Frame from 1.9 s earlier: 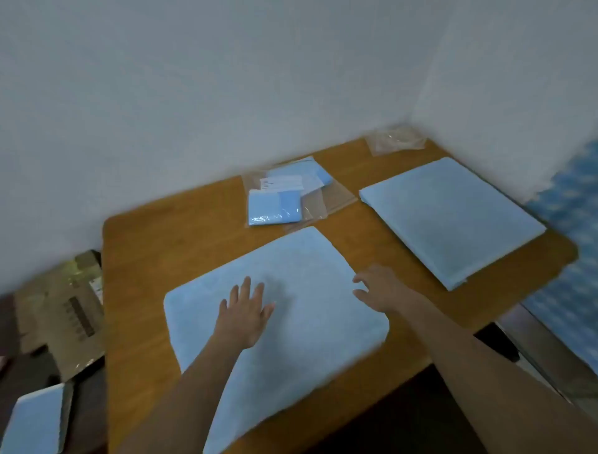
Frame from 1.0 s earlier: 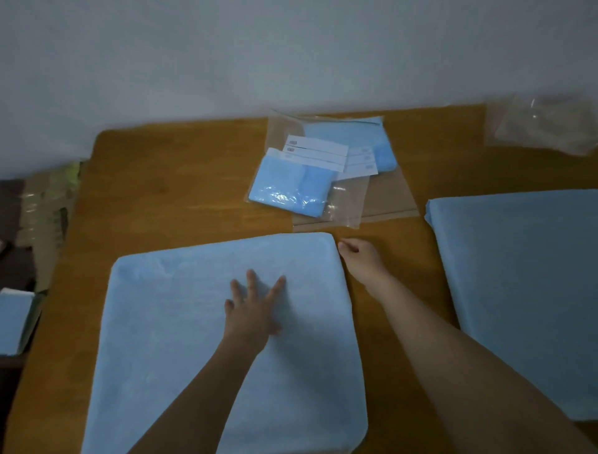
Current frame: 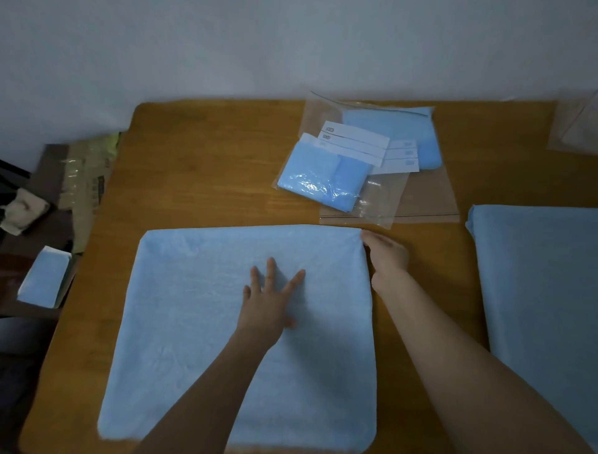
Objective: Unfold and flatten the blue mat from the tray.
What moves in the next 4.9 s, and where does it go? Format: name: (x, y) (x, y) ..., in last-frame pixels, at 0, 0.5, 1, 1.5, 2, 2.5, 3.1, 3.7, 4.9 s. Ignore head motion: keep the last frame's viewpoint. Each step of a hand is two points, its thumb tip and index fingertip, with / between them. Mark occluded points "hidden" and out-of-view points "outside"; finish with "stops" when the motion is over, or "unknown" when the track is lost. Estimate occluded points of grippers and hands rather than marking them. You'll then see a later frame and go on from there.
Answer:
left hand: (293, 316)/(300, 266) (319, 333)/(320, 281) (321, 337)/(319, 286) (318, 340)/(317, 289) (316, 342)/(316, 290) (317, 347)/(319, 294) (319, 347)/(319, 296) (317, 348)/(320, 297) (316, 372)/(324, 335)
right hand: (357, 233)/(360, 233) (366, 258)/(365, 256) (373, 264)/(375, 260) (365, 241)/(363, 242) (368, 243)/(364, 243) (389, 243)/(385, 241) (377, 229)/(371, 236) (372, 239)/(369, 242) (385, 342)/(382, 339)

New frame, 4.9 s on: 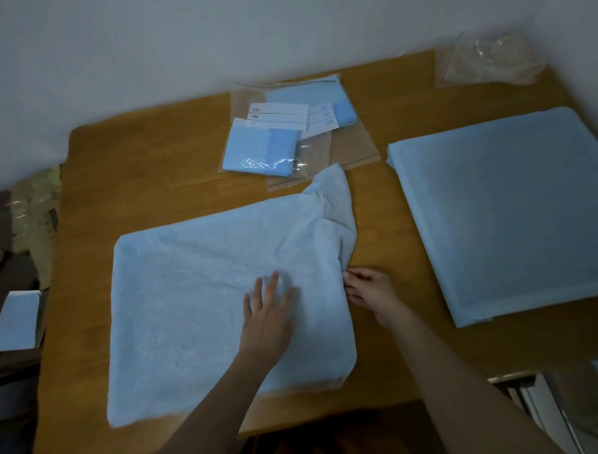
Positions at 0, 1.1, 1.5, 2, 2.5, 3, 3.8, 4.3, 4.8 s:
left hand: (294, 313)/(293, 281) (292, 350)/(303, 304) (291, 348)/(295, 308) (294, 379)/(301, 352) (274, 394)/(297, 349) (274, 398)/(299, 349) (206, 392)/(221, 357) (166, 386)/(158, 359) (171, 400)/(173, 393)
right hand: (343, 271)/(341, 270) (366, 306)/(361, 305) (360, 315)/(361, 313) (358, 335)/(358, 333) (375, 335)/(369, 331) (369, 346)/(366, 351) (322, 359)/(329, 328) (270, 372)/(300, 368) (284, 379)/(286, 373)

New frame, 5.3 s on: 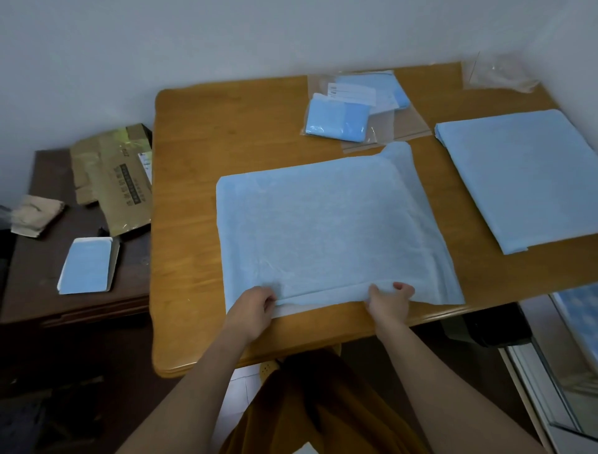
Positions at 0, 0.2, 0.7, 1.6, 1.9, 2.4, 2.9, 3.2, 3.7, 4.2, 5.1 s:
left hand: (269, 300)/(275, 302) (262, 306)/(261, 293) (226, 307)/(227, 310) (217, 298)/(220, 301) (225, 282)/(223, 289) (216, 276)/(219, 283) (222, 262)/(221, 267) (213, 255)/(220, 259) (219, 227)/(221, 237) (217, 230)/(218, 232) (207, 202)/(215, 209)
right hand: (375, 287)/(391, 285) (376, 290)/(381, 288) (319, 286)/(312, 280) (296, 296)/(295, 290) (287, 278)/(287, 272) (289, 280)/(291, 270) (284, 252)/(286, 246) (285, 256)/(288, 243) (273, 238)/(280, 233) (274, 238)/(283, 234) (285, 216)/(294, 212)

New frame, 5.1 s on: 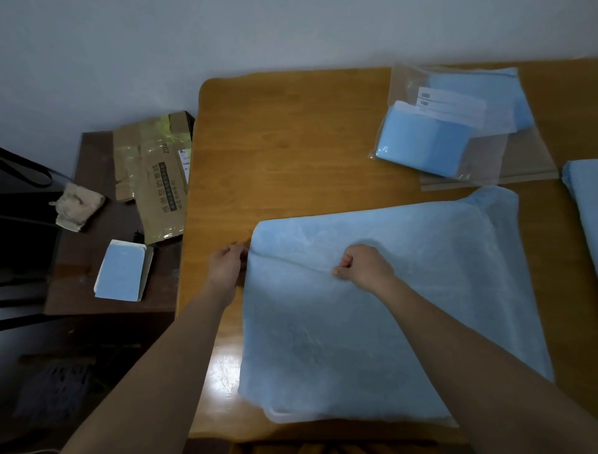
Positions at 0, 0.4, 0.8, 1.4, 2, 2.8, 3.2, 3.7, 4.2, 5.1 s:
left hand: (243, 244)/(251, 254) (250, 236)/(252, 247) (245, 224)/(248, 241) (253, 211)/(254, 218) (274, 202)/(266, 211) (252, 218)/(226, 200) (315, 209)/(316, 192) (314, 204)/(305, 208) (339, 223)/(336, 216) (325, 338)/(322, 302)
right hand: (333, 270)/(346, 271) (334, 269)/(346, 272) (336, 263)/(347, 270) (350, 273)/(352, 277) (352, 273)/(354, 278) (372, 250)/(373, 257) (365, 258)/(374, 259) (369, 256)/(377, 259) (381, 251)/(387, 222) (425, 339)/(423, 314)

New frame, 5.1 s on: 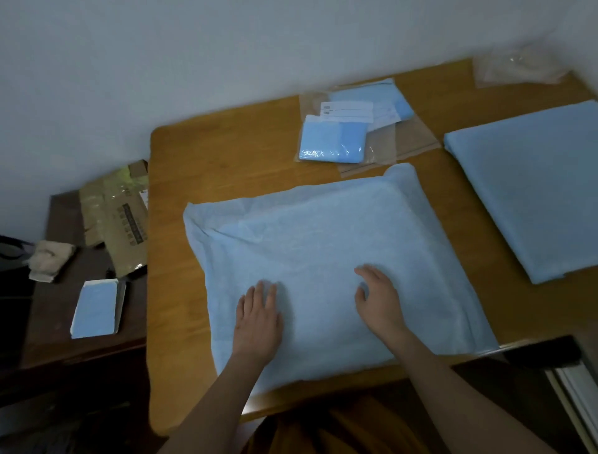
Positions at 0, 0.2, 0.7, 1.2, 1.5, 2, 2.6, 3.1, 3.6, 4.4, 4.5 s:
light blue mat: (327, 273) (327, 273) (318, 279) (317, 279) (322, 282) (338, 282) (338, 282) (342, 275) (340, 274) (346, 266) (351, 268)
left hand: (278, 308)/(271, 279) (257, 341)/(241, 307) (232, 373)/(232, 381) (222, 378)/(225, 379) (222, 370)/(225, 357) (266, 357)/(249, 331) (266, 370)/(270, 339) (264, 340)/(264, 321) (215, 239)/(217, 249) (220, 178)/(217, 179) (235, 173)/(231, 176)
right hand: (361, 290)/(357, 272) (353, 328)/(348, 314) (344, 394)/(351, 356) (354, 376)/(357, 358) (367, 366)/(371, 351) (336, 363)/(328, 351) (288, 366)/(301, 327) (308, 336)/(312, 342) (310, 333)/(312, 332) (347, 324)/(353, 324) (367, 322)/(375, 320)

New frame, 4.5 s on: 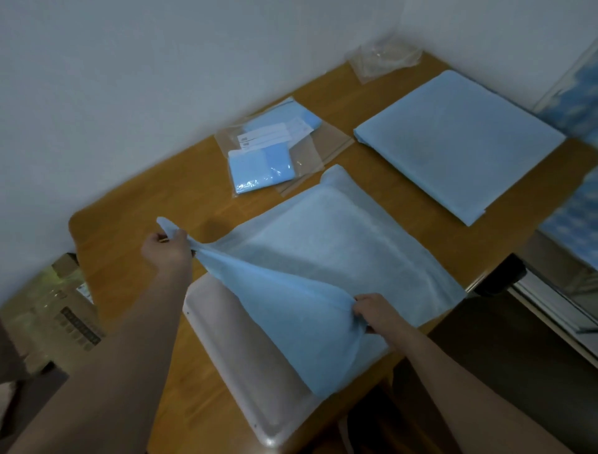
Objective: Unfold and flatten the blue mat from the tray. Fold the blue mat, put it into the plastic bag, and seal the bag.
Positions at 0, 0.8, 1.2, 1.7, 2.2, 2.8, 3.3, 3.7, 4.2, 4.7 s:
light blue mat: (325, 273) (384, 246) (383, 241) (364, 248) (359, 247) (323, 264) (318, 272) (316, 280) (317, 288) (316, 287)
left hand: (181, 230)/(178, 235) (316, 153)/(329, 157) (346, 148)/(351, 154) (330, 251)/(304, 254) (316, 268)/(313, 277) (328, 346)/(330, 366) (301, 365)/(299, 362) (306, 396)/(302, 383) (318, 402)/(305, 387) (316, 409)/(305, 393)
right hand: (358, 316)/(365, 310) (457, 266)/(475, 270) (468, 255)/(462, 266) (459, 266)/(466, 267) (446, 248)/(451, 253) (418, 275)/(414, 267) (414, 286)/(409, 276) (420, 311)/(402, 291) (405, 310)/(410, 317) (414, 306)/(408, 296)

